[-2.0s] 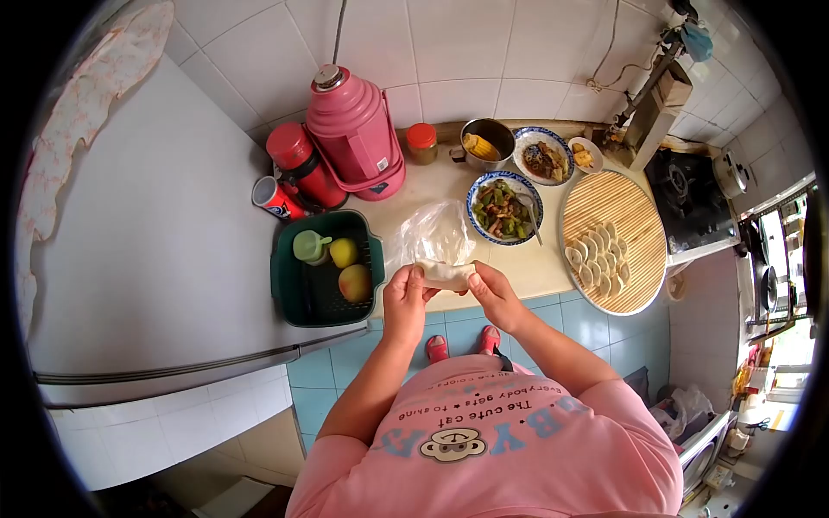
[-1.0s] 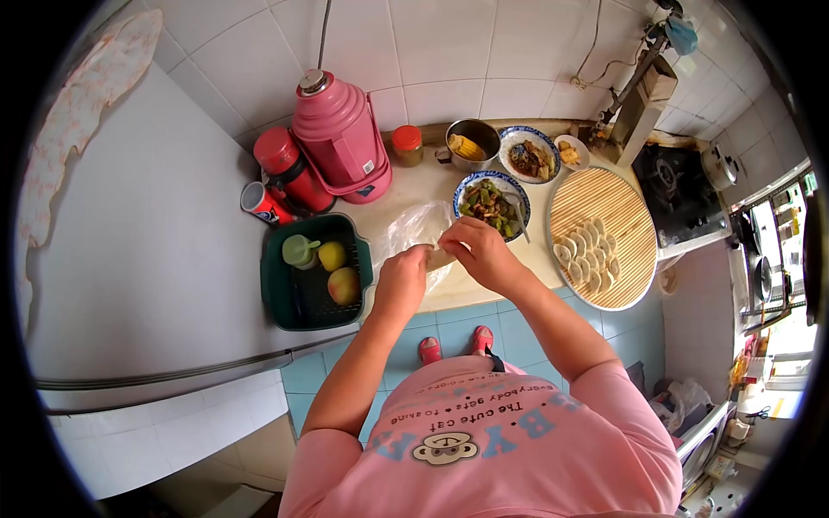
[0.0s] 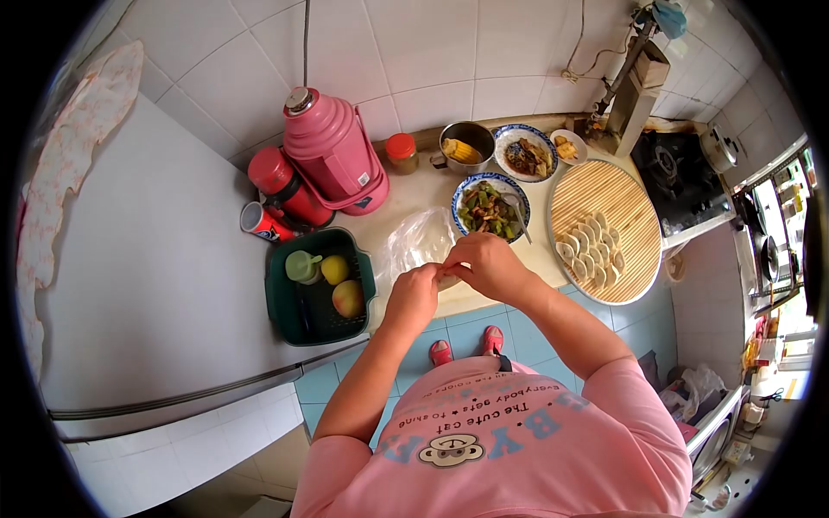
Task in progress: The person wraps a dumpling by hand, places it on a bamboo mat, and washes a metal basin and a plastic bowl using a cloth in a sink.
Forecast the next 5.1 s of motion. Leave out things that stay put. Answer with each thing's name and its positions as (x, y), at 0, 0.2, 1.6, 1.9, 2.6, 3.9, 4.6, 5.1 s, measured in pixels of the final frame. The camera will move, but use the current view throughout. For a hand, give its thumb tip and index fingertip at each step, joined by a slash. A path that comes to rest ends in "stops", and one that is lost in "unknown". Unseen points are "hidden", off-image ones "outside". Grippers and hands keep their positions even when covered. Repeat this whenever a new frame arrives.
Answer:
left hand: (434, 274)/(442, 269) (446, 283)/(438, 251) (453, 285)/(447, 257) (447, 285)/(443, 256) (455, 294)/(455, 270) (439, 290)/(434, 268) (437, 288)/(433, 268) (432, 284)/(437, 274)
right hand: (454, 272)/(454, 267) (457, 269)/(458, 264) (456, 279)/(456, 274) (452, 281)/(451, 265) (453, 281)/(453, 273) (458, 298)/(462, 299) (455, 290)/(461, 291) (472, 267)/(466, 285)

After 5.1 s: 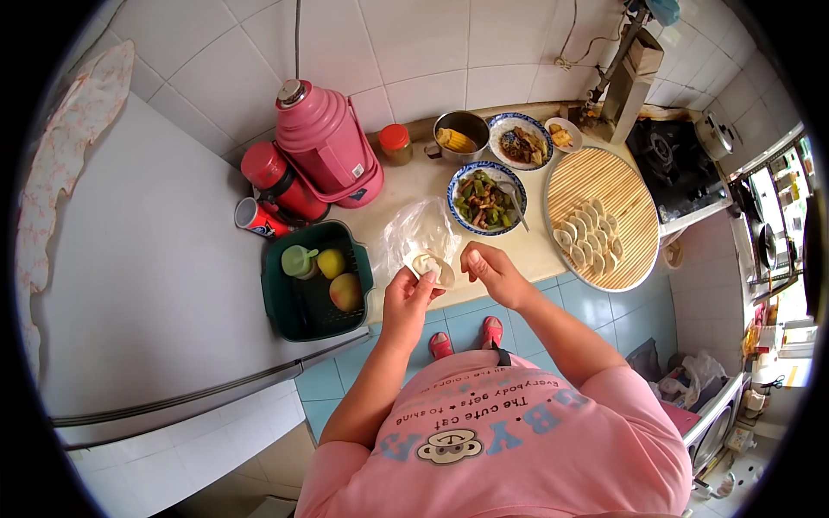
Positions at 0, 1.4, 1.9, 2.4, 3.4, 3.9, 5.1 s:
white dumpling: (431, 269) (444, 281) (447, 279) (458, 278) (639, 242) (626, 239) (626, 239)
left hand: (430, 271)/(435, 261) (443, 287)/(443, 271) (443, 288)/(441, 267) (458, 288)/(457, 267) (573, 276)/(563, 264) (445, 279)/(429, 273) (416, 243)/(408, 240)
right hand: (470, 253)/(464, 272) (460, 250)/(459, 243) (452, 263)/(454, 258) (473, 273)/(476, 270) (639, 241)/(641, 238) (644, 241)/(645, 235) (477, 262)/(477, 253)

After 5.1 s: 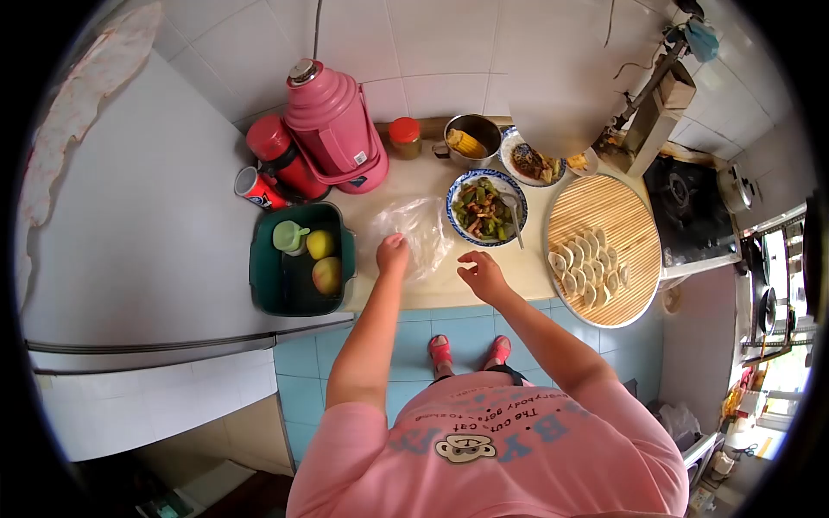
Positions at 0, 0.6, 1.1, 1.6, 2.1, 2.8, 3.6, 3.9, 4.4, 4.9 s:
clear plastic bag: (413, 236) (413, 273) (455, 341) (566, 407) (594, 395) (543, 271) (545, 268) (592, 265) (650, 267) (669, 252)
blue-rimmed bowl of green peppers with spoon: (486, 207) (486, 207) (486, 207) (486, 207) (486, 207) (481, 207) (426, 191) stops
left hand: (406, 240)/(399, 235) (384, 284)/(383, 289) (435, 390)/(432, 382) (576, 420)/(575, 416) (467, 269)/(468, 268) (462, 229)/(461, 224) (430, 230)/(427, 228) (572, 317)/(583, 272) (589, 206)/(614, 194) (596, 227)/(621, 218)
right hand: (459, 271)/(461, 261) (439, 256)/(442, 252) (512, 371)/(511, 365) (563, 430)/(577, 405) (606, 403)/(605, 397) (560, 311)/(557, 304) (548, 301)/(547, 295) (565, 301)/(567, 293) (688, 297)/(696, 286) (686, 309)/(689, 304)

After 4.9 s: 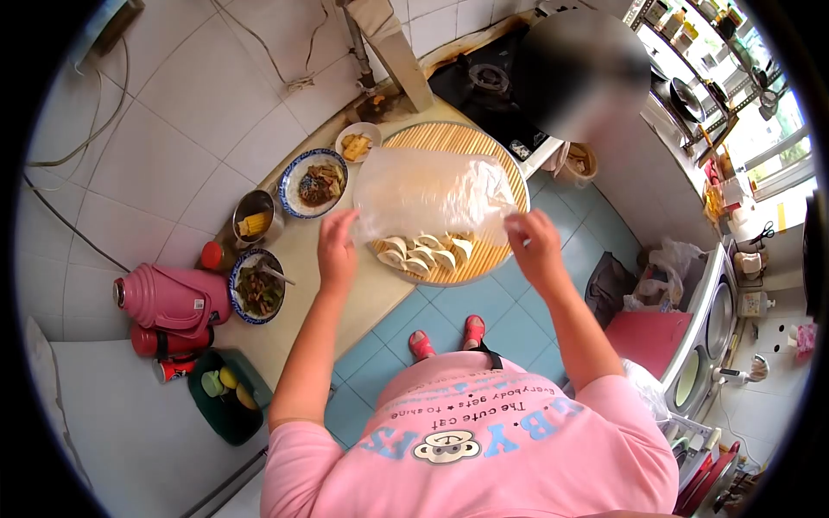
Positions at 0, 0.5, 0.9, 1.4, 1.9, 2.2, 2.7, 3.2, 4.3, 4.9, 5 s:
clear plastic bag: (433, 196) (438, 240) (438, 237) (438, 238) (439, 236) (435, 235) (434, 237) (416, 232) stops
round bamboo tray: (446, 202) (446, 202) (446, 202) (446, 202) (446, 202) (446, 202) (446, 202) (443, 200) (437, 207) (429, 205) (429, 205)
left hand: (344, 238)/(355, 212) (396, 274)/(391, 247) (432, 231)/(424, 205) (401, 208)/(393, 188) (392, 194)/(380, 176) (427, 215)/(422, 186) (422, 245)/(416, 200) (413, 243)/(395, 201) (342, 219)/(338, 211) (330, 276)/(334, 268) (330, 281)/(333, 272)
right hand: (513, 231)/(511, 224) (494, 274)/(500, 258) (459, 232)/(464, 207) (472, 195)/(481, 183) (484, 200)/(492, 193) (445, 228)/(452, 195) (455, 248)/(461, 201) (487, 217)/(509, 190) (508, 257)/(505, 262) (385, 150)/(384, 153) (379, 148)/(378, 151)

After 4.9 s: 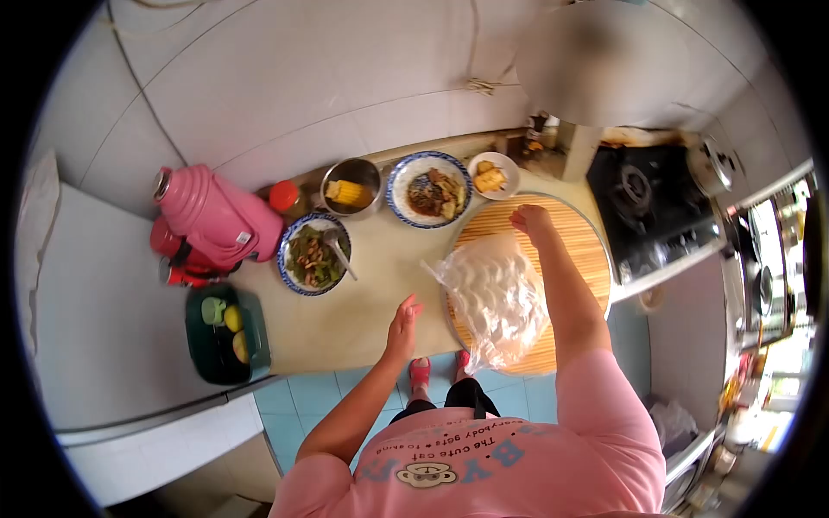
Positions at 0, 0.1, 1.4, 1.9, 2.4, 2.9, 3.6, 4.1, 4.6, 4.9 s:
clear plastic bag: (494, 298) (494, 298) (494, 298) (494, 298) (494, 298) (494, 298) (494, 268) (494, 268) (500, 277) (500, 277)
round bamboo tray: (528, 282) (528, 282) (528, 282) (528, 282) (529, 284) (530, 263) (535, 257) stops
small white bowl of yellow food: (492, 175) (493, 175) (387, 261) (383, 244) stops
left hand: (407, 308)/(411, 296) (404, 313)/(407, 300) (358, 319)/(367, 308) (352, 333)/(363, 321) (429, 300)/(436, 302) (433, 280)/(437, 282) (473, 301)/(474, 246) (481, 310)/(485, 251) (459, 319)/(475, 322) (559, 378)/(566, 385)
right hand: (520, 206)/(516, 206) (514, 198)/(510, 199) (405, 274)/(407, 276) (397, 264)/(400, 261) (576, 362)/(574, 361) (573, 338)/(565, 335) (505, 325)/(526, 278) (517, 296)/(537, 265) (547, 427)/(562, 411) (576, 463)/(587, 452)

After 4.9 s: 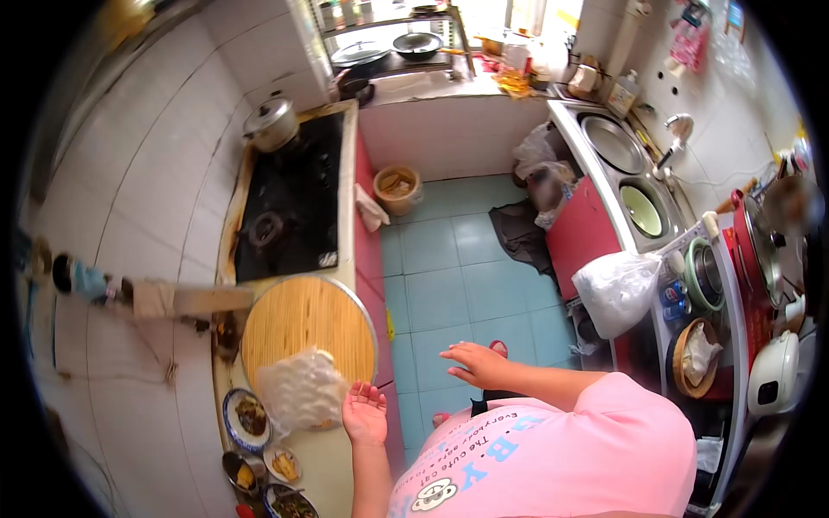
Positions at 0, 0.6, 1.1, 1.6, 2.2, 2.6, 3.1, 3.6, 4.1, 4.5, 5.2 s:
left hand: (346, 393)/(358, 385) (488, 201)/(498, 200) (535, 110)/(541, 114) (582, 102)/(584, 107) (602, 115)/(598, 115) (604, 111)/(599, 116) (614, 101)/(608, 105) (605, 111)/(599, 113) (604, 109)/(599, 111) (601, 115)/(595, 117) (600, 117)/(593, 119)
right hand: (452, 372)/(447, 355) (575, 219)/(571, 210) (606, 176)/(608, 176) (639, 176)/(640, 178) (627, 160)/(625, 167) (627, 161)/(625, 164) (633, 155)/(631, 157) (634, 161)/(633, 164) (635, 160)/(633, 162) (637, 167)/(635, 170) (644, 224)/(643, 228)

